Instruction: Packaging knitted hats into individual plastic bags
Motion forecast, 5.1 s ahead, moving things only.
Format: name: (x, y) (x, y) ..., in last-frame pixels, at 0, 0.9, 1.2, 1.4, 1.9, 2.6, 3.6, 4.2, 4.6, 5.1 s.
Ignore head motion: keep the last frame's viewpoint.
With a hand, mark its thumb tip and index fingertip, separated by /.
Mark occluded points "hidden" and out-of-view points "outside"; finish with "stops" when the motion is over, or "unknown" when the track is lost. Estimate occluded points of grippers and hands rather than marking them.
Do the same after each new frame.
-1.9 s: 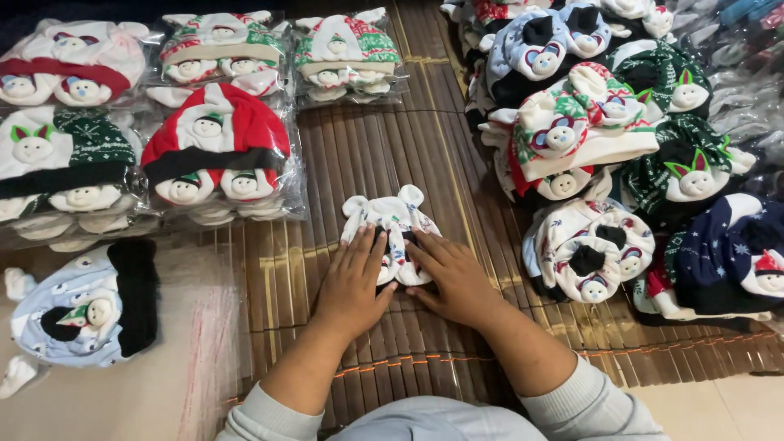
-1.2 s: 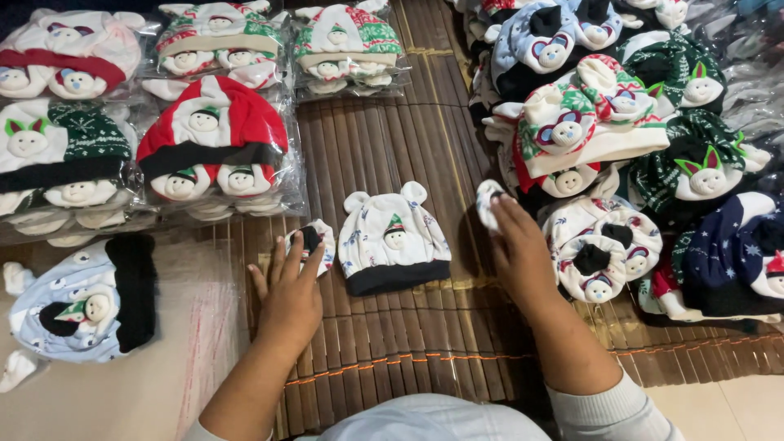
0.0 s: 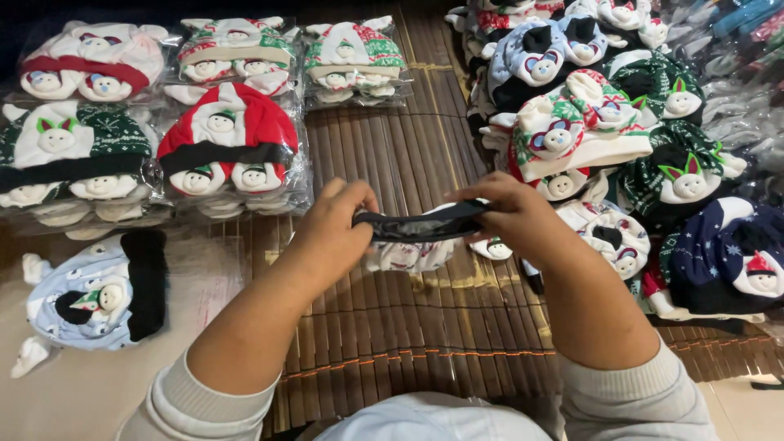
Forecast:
white patterned baby hat with ears and dark brim: (414, 240) (392, 219) (395, 222) (395, 219) (394, 218) (401, 210) stops
white baby bootie with snowman face: (492, 245) (492, 245) (492, 245) (481, 214) (487, 219) (470, 193) hidden (423, 250) (421, 257) (430, 254)
left hand: (366, 231)/(373, 218) (352, 249)/(358, 242) (367, 257)/(364, 239) (390, 252)/(399, 233) (398, 250)/(405, 226) (398, 222)/(394, 212) (417, 228)/(418, 225) (400, 239)/(401, 234) (388, 256)/(396, 245) (388, 258)/(401, 237)
right hand: (482, 218)/(457, 194) (429, 247)/(421, 241) (430, 274)/(424, 252) (453, 257)/(450, 224) (488, 262)/(478, 225) (474, 232)/(472, 205) (423, 244)/(422, 242) (435, 262)/(429, 246) (428, 268)/(428, 253) (308, 288)/(287, 240)

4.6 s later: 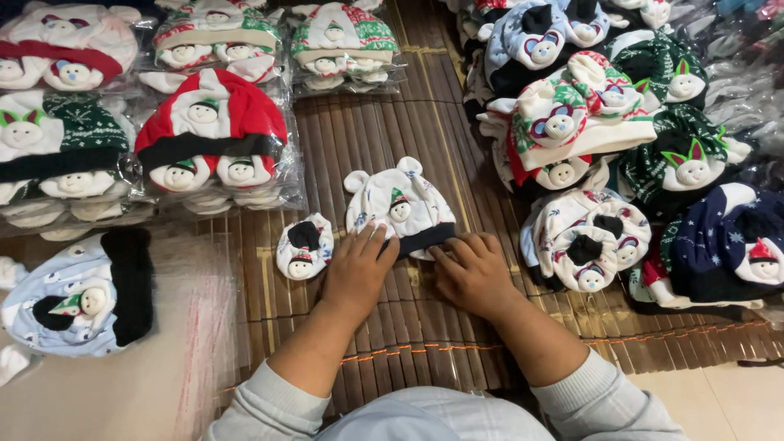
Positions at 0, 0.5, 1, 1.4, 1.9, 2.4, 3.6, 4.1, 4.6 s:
white baby bootie with snowman face: (304, 247) (296, 242) (310, 226) (465, 180) (422, 205) (439, 202) (375, 247) (372, 250) (390, 252)
left hand: (389, 250)/(397, 238) (387, 251)/(401, 229) (403, 252)/(397, 227) (384, 246)/(393, 229) (377, 239)/(382, 230) (384, 239)/(378, 236) (362, 242)/(368, 232) (356, 244)/(359, 221) (369, 241)/(367, 215)
right hand: (430, 262)/(431, 247) (307, 284)/(284, 234) (327, 241)/(318, 215) (486, 191)/(487, 174) (418, 235)/(412, 209) (447, 221)/(443, 198) (381, 266)/(377, 241) (383, 270)/(370, 243) (435, 237)/(435, 219)

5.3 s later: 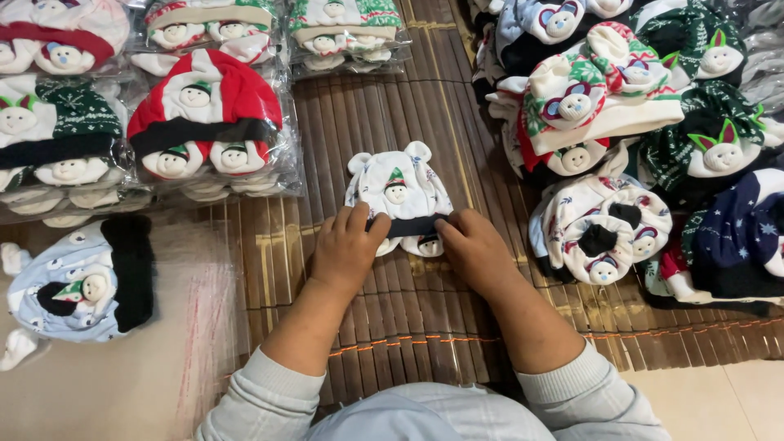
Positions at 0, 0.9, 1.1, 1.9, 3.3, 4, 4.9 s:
white patterned baby hat with ears and dark brim: (396, 194) (393, 197) (392, 197) (394, 201) (393, 203) stops
left hand: (376, 216)/(379, 221) (360, 241)/(361, 248) (354, 237)/(356, 246) (374, 231)/(370, 224) (389, 225)/(366, 179) (360, 249)/(342, 208) (166, 368)/(161, 360)
right hand: (443, 232)/(438, 221) (442, 241)/(436, 228) (444, 233)/(442, 224) (449, 239)/(449, 225) (418, 217)/(415, 178) (421, 214)/(418, 175) (428, 210)/(434, 170)

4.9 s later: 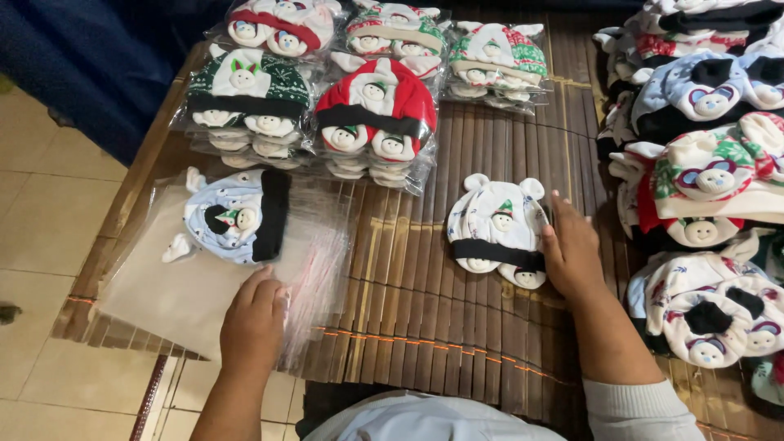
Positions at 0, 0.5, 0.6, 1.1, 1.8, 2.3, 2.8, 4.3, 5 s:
white patterned baby hat with ears and dark brim: (499, 223) (499, 223) (499, 223) (499, 223) (499, 223) (499, 218) (513, 230) (537, 231) (532, 226)
white baby bootie with snowman face: (478, 263) (478, 263) (478, 263) (478, 263) (478, 263) (478, 263) (493, 274) hidden hidden
white baby bootie with snowman face: (523, 277) (523, 277) (523, 277) (523, 277) (523, 277) (523, 277) (542, 279) hidden hidden
clear plastic bag: (251, 300) (237, 298) (237, 297) (271, 301) (411, 290) (414, 291) (411, 291) (444, 281) (444, 281)
left hand: (281, 296)/(279, 289) (284, 298)/(286, 277) (286, 295)/(285, 280) (293, 291)/(284, 260) (413, 289)/(399, 249) (406, 293)/(402, 246) (400, 294)/(405, 249) (542, 275)/(550, 259) (545, 272)/(542, 256)
right hand: (542, 228)/(555, 195) (320, 307)/(301, 280) (304, 294)/(290, 271) (336, 267)/(324, 274) (495, 277)/(487, 274) (525, 240)/(553, 245) (548, 251)/(565, 242) (564, 258)/(581, 238) (543, 284)/(566, 234)

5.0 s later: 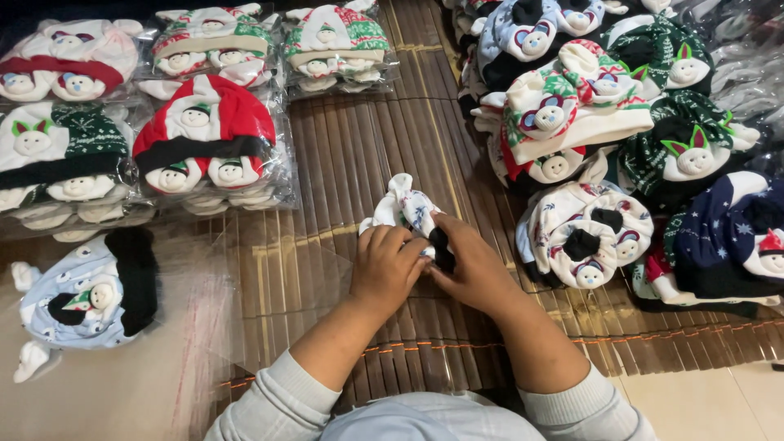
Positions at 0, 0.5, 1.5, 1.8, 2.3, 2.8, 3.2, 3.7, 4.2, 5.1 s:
white patterned baby hat with ears and dark brim: (408, 217) (412, 224) (471, 214) (465, 212) (469, 207) (477, 201) (483, 201) (483, 201) (491, 197) (448, 267)
clear plastic bag: (312, 306) (316, 303) (368, 229) (366, 209) (358, 181) (354, 182) (358, 185) (359, 185) (357, 182) (342, 188)
left hand: (430, 259)/(423, 244) (385, 270)/(364, 245) (425, 260)/(413, 218) (415, 233)/(406, 191) (416, 223)/(406, 194) (396, 267)/(386, 254) (379, 248)/(387, 243) (400, 262)/(390, 245) (381, 250)/(393, 245) (388, 254)/(388, 230)
right hand: (432, 270)/(435, 218) (439, 264)/(440, 225) (483, 251)/(501, 216) (479, 248)/(496, 218) (485, 243)/(505, 213) (488, 234)/(513, 205) (496, 230)/(522, 204) (495, 232)/(522, 205) (506, 233)/(538, 205) (474, 297)/(483, 263)

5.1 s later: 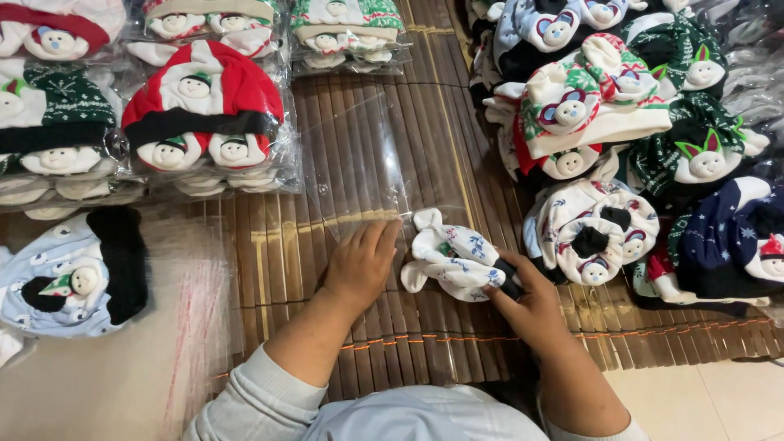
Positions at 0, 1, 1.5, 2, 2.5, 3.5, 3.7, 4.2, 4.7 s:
white patterned baby hat with ears and dark brim: (456, 258) (438, 231) (426, 233) (439, 225) (426, 231) (419, 218) (418, 212) (406, 204) (395, 205)
clear plastic bag: (361, 172) (366, 172) (366, 174) (387, 200) (383, 213) (400, 211) (402, 217) (401, 214) (392, 215)
left hand: (395, 243)/(398, 217) (394, 235)/(398, 222) (391, 236)/(393, 217) (432, 245)/(442, 221) (451, 279)/(464, 255) (482, 286)/(493, 245) (489, 297)/(502, 256) (469, 292)/(482, 252) (468, 293)/(481, 252)
right hand: (480, 289)/(491, 255) (446, 262)/(475, 237) (431, 272)/(458, 241) (447, 261)/(472, 239) (440, 270)/(462, 251) (458, 274)/(469, 258) (450, 271)/(462, 253) (429, 262)/(444, 239) (415, 265)/(433, 232)

